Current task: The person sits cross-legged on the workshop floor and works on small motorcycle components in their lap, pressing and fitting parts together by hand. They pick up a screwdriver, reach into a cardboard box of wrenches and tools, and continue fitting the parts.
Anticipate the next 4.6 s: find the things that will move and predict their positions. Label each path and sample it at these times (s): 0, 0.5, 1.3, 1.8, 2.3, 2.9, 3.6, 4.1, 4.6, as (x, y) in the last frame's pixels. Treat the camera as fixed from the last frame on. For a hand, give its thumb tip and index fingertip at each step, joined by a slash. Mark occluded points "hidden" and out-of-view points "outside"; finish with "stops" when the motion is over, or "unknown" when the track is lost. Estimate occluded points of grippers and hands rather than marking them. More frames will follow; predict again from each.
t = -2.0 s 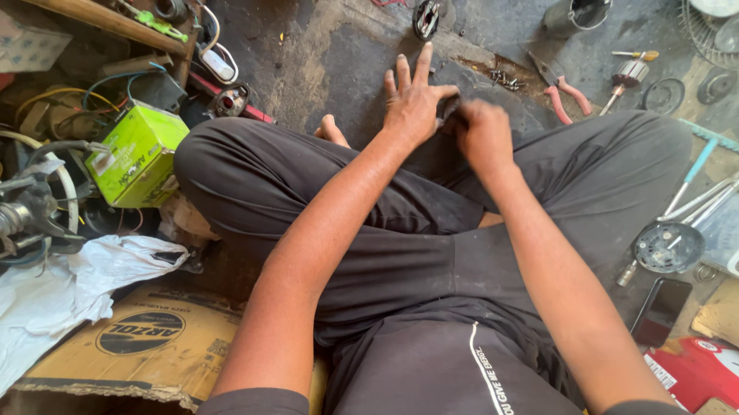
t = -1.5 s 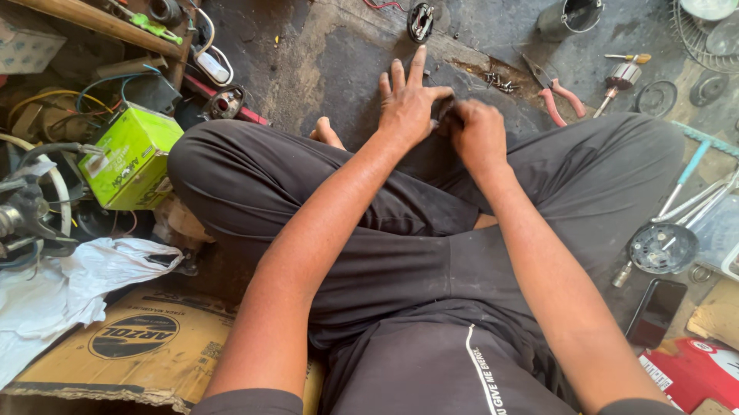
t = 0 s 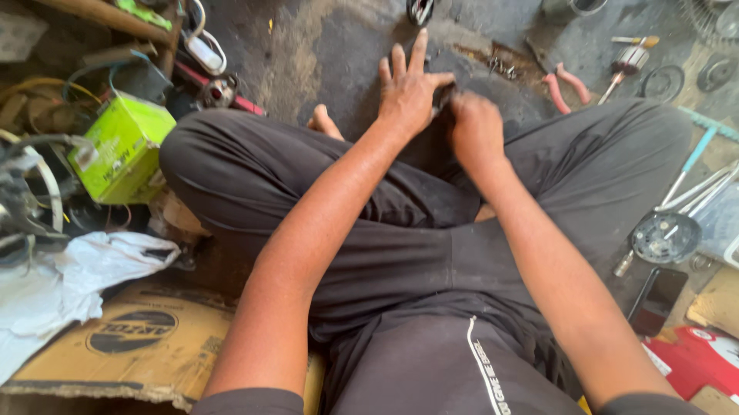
small grey carbon brush: hidden hidden hidden (607, 157) (551, 169) (437, 124) stops
left hand: (431, 103)/(453, 73) (431, 106)/(451, 77) (435, 103)/(453, 75) (513, 102)/(517, 79) (533, 174)/(537, 159) (431, 123)/(431, 110) (433, 126)/(432, 116) stops
right hand: (447, 109)/(450, 107) (447, 105)/(450, 104) (460, 94)/(460, 88) (623, 170)/(615, 155) (551, 203)/(573, 176) (648, 334)/(682, 321) (653, 343)/(701, 334) (652, 335)/(706, 330) (648, 341)/(704, 339)

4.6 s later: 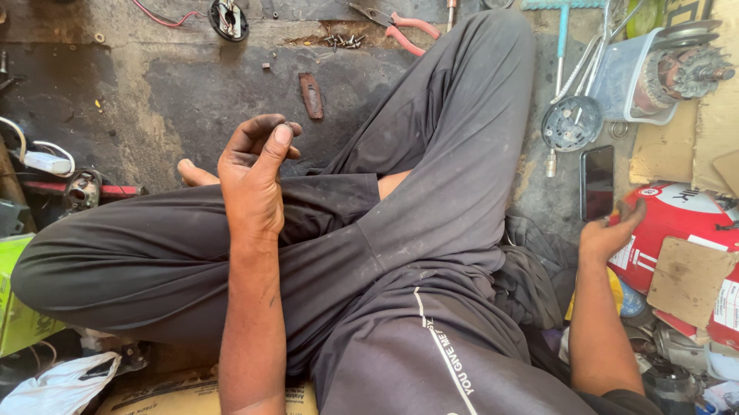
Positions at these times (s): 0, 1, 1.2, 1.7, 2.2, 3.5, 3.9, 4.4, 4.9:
black smartphone: (597, 183) (594, 169) (592, 174) (528, 167) hidden (511, 173) stops
small grey carbon brush: (289, 127) hidden hidden (317, 118) hidden (350, 139) (351, 139) (343, 145) hidden
left hand: (284, 128)/(281, 117) (288, 116)/(285, 106) (286, 115)/(286, 104) (307, 130)/(306, 115) (330, 138)/(333, 122) (350, 152)/(329, 106) (343, 148)/(336, 113) (337, 143)/(327, 113) (299, 69)/(285, 58)
right hand: (607, 217)/(648, 193) (568, 178)/(634, 154) (567, 173)/(606, 180) (505, 185)/(542, 163) (548, 135)/(561, 117) (360, 145)/(358, 134) (359, 145)/(356, 133) (346, 152)/(347, 138) (346, 78)/(348, 66)

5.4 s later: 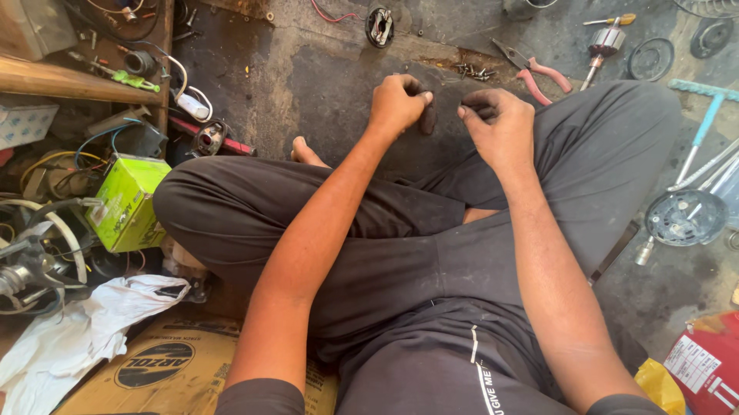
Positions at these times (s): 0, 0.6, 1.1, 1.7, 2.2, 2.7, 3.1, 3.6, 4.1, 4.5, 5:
left hand: (429, 93)/(420, 90) outside (239, 3)/outside (425, 93)/(422, 81) (430, 99)/(434, 83) (436, 98)/(432, 88) (437, 97)/(443, 86) (435, 100)/(436, 85) (422, 127)/(431, 88) stops
right hand: (464, 108)/(469, 101) (462, 106)/(467, 97) (463, 105)/(469, 97) (461, 109)/(466, 98) (446, 118)/(446, 109) (433, 115)/(436, 112) (433, 112)/(434, 109) (431, 122)/(437, 119) stops

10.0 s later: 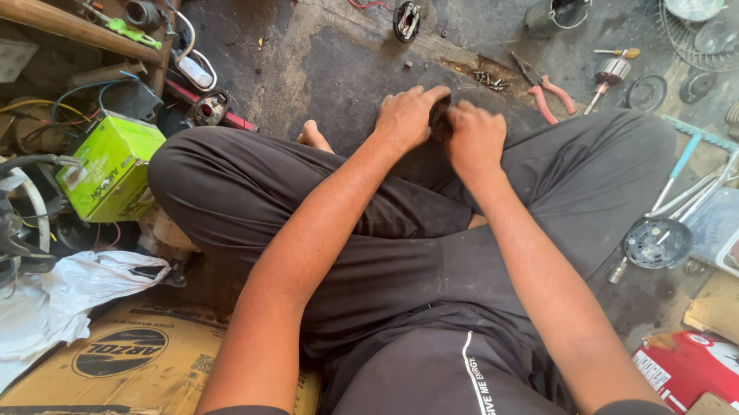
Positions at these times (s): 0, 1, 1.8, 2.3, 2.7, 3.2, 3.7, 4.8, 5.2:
left hand: (430, 122)/(444, 91) (432, 122)/(444, 90) (428, 122)/(442, 91) (428, 121)/(445, 88) (429, 121)/(445, 89) (430, 124)/(442, 91) (427, 122)/(442, 90) (509, 142)/(508, 118) (503, 130)/(508, 118)
right hand: (446, 124)/(447, 125) (445, 123)/(448, 124) (444, 123)/(448, 122) (445, 122)/(449, 121) (442, 125)/(447, 124) (444, 121)/(449, 119) (444, 116)/(450, 116) (524, 141)/(509, 129) (524, 141)/(514, 136)

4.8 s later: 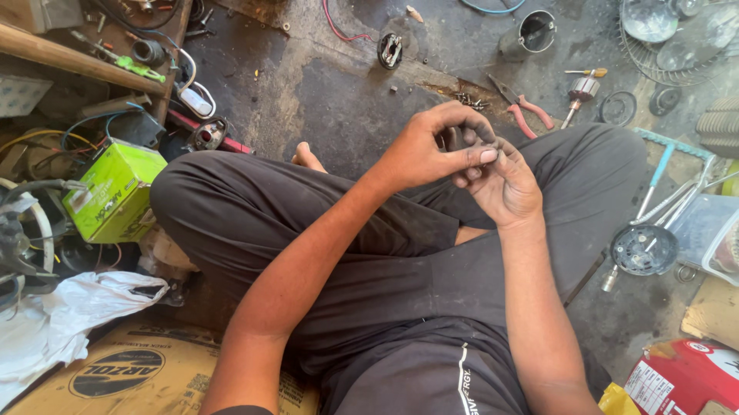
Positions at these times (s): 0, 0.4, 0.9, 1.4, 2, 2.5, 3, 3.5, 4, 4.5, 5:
small grey carbon brush: (497, 148) (492, 154) (496, 138) (488, 135) (482, 134) (472, 137) hidden hidden hidden hidden hidden
left hand: (488, 157)/(486, 135) (482, 146)/(486, 135) (483, 148)/(486, 127) (479, 139)/(482, 125) (476, 134)/(476, 128) (467, 131)/(467, 133) (426, 136)/(430, 120) (421, 130)/(432, 117) stops
right hand: (504, 156)/(490, 145) (504, 156)/(494, 151) (501, 143)/(501, 133) (491, 144)/(497, 131) (481, 142)/(491, 132) (472, 144)/(480, 131) (434, 149)/(439, 141) stops

